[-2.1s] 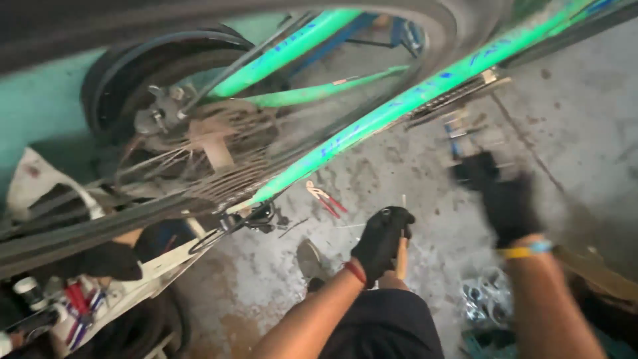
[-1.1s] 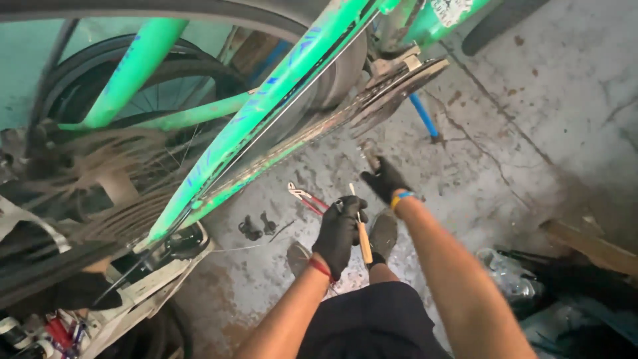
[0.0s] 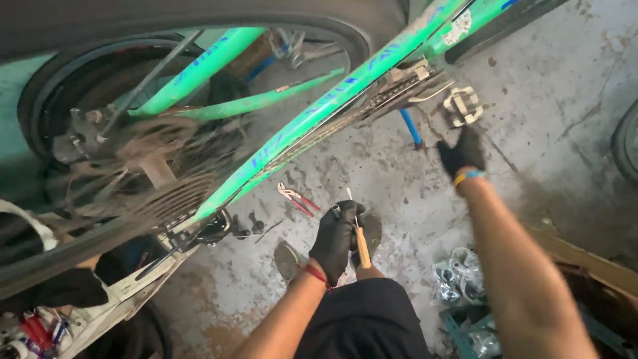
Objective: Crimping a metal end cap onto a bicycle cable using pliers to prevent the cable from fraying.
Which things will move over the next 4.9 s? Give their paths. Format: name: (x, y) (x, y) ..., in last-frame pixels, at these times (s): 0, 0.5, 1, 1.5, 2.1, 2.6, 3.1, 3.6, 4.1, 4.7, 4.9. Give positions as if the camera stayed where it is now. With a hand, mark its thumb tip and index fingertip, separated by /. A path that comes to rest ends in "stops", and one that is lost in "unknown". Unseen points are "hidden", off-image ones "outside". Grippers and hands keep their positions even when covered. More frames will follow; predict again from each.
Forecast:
wooden-handled screwdriver: (359, 233) (296, 287) (200, 349) outside outside outside outside outside outside outside outside
Y-shaped socket wrench: (336, 210) (277, 272) (194, 295) (201, 304) (189, 331) (208, 336) (189, 332) (136, 353) outside outside outside
knobby-tyred bicycle rear wheel: (152, 165) (152, 165) (152, 165) (152, 165) (152, 165) (152, 165) (152, 165) (152, 165) (25, 188) outside (21, 242)
left hand: (353, 207)/(362, 212) (296, 267)/(297, 279) (207, 298)/(215, 298) (209, 307)/(214, 309) (198, 333)/(191, 349) (215, 341)/(215, 353) (196, 335)/(199, 350) outside outside outside outside
right hand: (442, 142)/(457, 126) (311, 298)/(313, 278) (223, 352)/(230, 325) outside/(235, 334) outside/(216, 332) outside/(232, 354) outside outside unknown

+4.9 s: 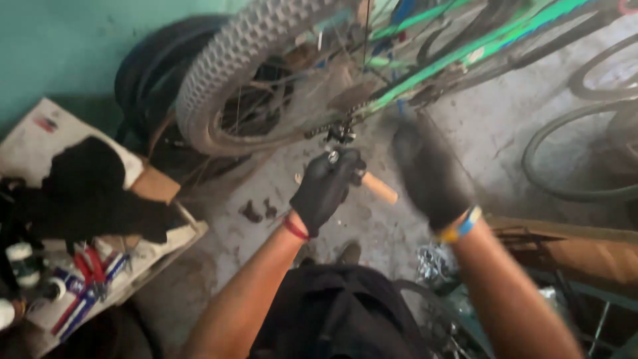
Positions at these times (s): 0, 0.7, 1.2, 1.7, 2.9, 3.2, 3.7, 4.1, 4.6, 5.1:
red-handled pliers: (299, 178) (299, 178) (299, 178) (299, 178) (312, 182) (347, 175) (354, 171) (355, 163) (360, 161) (363, 163)
wooden-handled screwdriver: (372, 182) (370, 295) (336, 278) (332, 232) (314, 217) stops
Y-shaped socket wrench: (334, 158) (351, 278) (325, 250) (309, 233) (301, 178) (318, 166) (330, 154) (331, 147) (331, 140) (334, 150)
left hand: (352, 155)/(359, 173) (359, 280)/(359, 287) (328, 286)/(324, 281) (316, 231)/(314, 237) (307, 177)/(308, 179) (327, 163)/(327, 159) (346, 153)/(347, 146) (348, 147)/(349, 142) (346, 140)/(346, 137) (351, 149)/(352, 148)
right hand: (395, 141)/(391, 115) (373, 304)/(366, 301) (333, 300)/(332, 283) (331, 236)/(333, 233) (314, 189)/(316, 179) (338, 177)/(336, 171) (347, 176)/(341, 164) (347, 171)/(338, 161) (350, 169)/(342, 165) (354, 164)/(352, 171)

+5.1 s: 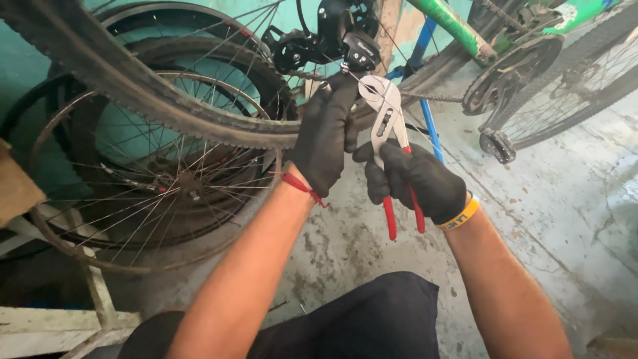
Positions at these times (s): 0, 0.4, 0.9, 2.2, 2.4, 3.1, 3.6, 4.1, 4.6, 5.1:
red-handled pliers: (392, 148) (406, 149) (411, 146) (418, 145) (418, 144) (416, 142) (399, 142) (405, 149) (402, 142) (404, 136)
Y-shaped socket wrench: (326, 90) (368, 123) (369, 123) (347, 96) (350, 91) (326, 91) (327, 85) stops
thin steel gear cable: (394, 108) (398, 101) (402, 101) (432, 119) (433, 119) (427, 113) stops
left hand: (361, 80)/(366, 90) (387, 90)/(389, 121) (387, 90)/(391, 113) (387, 81)/(385, 95) (382, 80)/(384, 95) (360, 80)/(364, 87) (368, 76)/(366, 84) (363, 78)/(362, 92) (363, 76)/(365, 90) (360, 77)/(367, 88)
right hand: (372, 140)/(368, 161) (384, 139)/(386, 168) (403, 122)/(394, 166) (411, 116)/(385, 150) (402, 114)/(389, 155) (377, 119)/(371, 129) (369, 120)/(357, 116) (375, 120)/(364, 128) (379, 118)/(367, 112) (381, 108)/(365, 115)

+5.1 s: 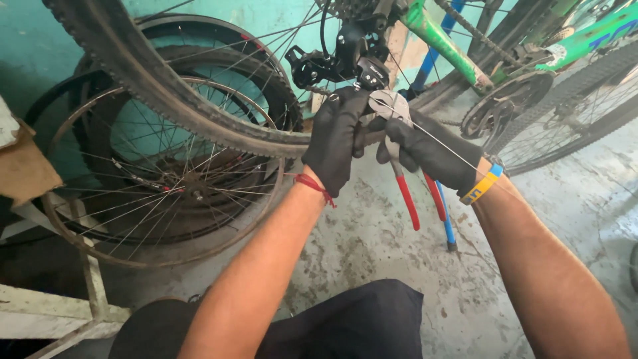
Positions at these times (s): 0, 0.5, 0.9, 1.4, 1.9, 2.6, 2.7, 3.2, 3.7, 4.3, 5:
Y-shaped socket wrench: (334, 99) (338, 96) (334, 98) (332, 123) (333, 114) (324, 108) (328, 106) (335, 150) (330, 156) (336, 151) (322, 151)
thin steel gear cable: (421, 130) (422, 134) (419, 135) (421, 133) (414, 138) stops
left hand: (364, 95)/(371, 105) (368, 91)/(370, 96) (367, 90)/(367, 97) (358, 120)/(365, 115) (366, 110)/(367, 100) (358, 99)/(357, 89) (351, 103)/(352, 96) (340, 133)/(342, 135) (337, 143)/(329, 159) (339, 154)/(342, 146) (331, 144)/(335, 147)
right hand: (381, 123)/(367, 129) (373, 136)/(374, 96) (380, 136)/(382, 88) (381, 133)/(382, 100) (374, 141)/(372, 104) (374, 145)/(368, 104) (374, 144)/(369, 104) (375, 143)/(369, 103) (371, 139)/(369, 112) stops

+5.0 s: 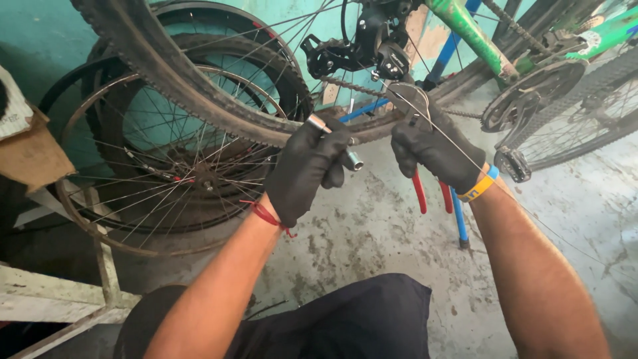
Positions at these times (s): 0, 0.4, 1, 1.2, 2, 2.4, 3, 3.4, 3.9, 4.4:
Y-shaped socket wrench: (337, 140) (348, 143) (334, 115) (335, 123) (347, 116) (368, 110) (354, 115) (352, 118) (353, 117) (365, 114)
left hand: (347, 132)/(351, 136) (360, 143)/(359, 131) (357, 119)/(352, 99) (352, 120)/(345, 112) (356, 106)/(360, 82) (382, 122)/(385, 85) (358, 89)/(366, 84) (355, 90)/(360, 85) (357, 90)/(362, 89) (377, 107)/(379, 93)
right hand: (390, 126)/(386, 103) (389, 128)/(384, 106) (390, 128)/(389, 93) (392, 127)/(388, 97) (390, 131)/(386, 92) (395, 132)/(387, 90) (396, 128)/(387, 90) (397, 132)/(388, 94) (399, 133)/(387, 96) (399, 131)/(389, 90)

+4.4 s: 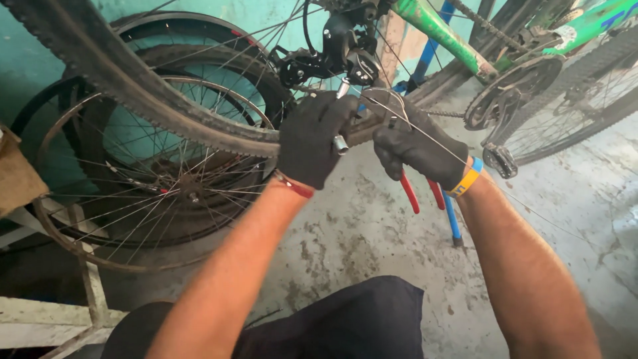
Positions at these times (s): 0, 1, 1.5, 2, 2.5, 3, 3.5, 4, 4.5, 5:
red-handled pliers: (398, 147) (395, 147) (395, 146) (416, 187) (411, 186) (384, 113) (397, 150) stops
Y-shaped socket wrench: (339, 120) (329, 124) (336, 117) (392, 132) (423, 142) (459, 154) (322, 117) (335, 122) (329, 117) (328, 115)
thin steel gear cable: (416, 128) (413, 127) (414, 127) (436, 149) (422, 146) (384, 113) (416, 130) stops
left hand: (350, 112)/(352, 98) (336, 100)/(337, 91) (343, 114)/(352, 92) (423, 103)/(414, 96) (516, 12)/(509, 20) (475, 131)/(497, 98) (332, 95)/(339, 96) (344, 90)/(356, 91) (332, 92)/(353, 79) (333, 93)/(339, 85)
right hand: (375, 136)/(363, 94) (370, 132)/(364, 102) (366, 129)/(360, 103) (380, 139)/(378, 133) (376, 150)/(367, 137) (379, 137)/(368, 117) (371, 130)/(364, 104) (373, 128)/(369, 97) (369, 132)/(365, 111) (368, 134)/(363, 108)

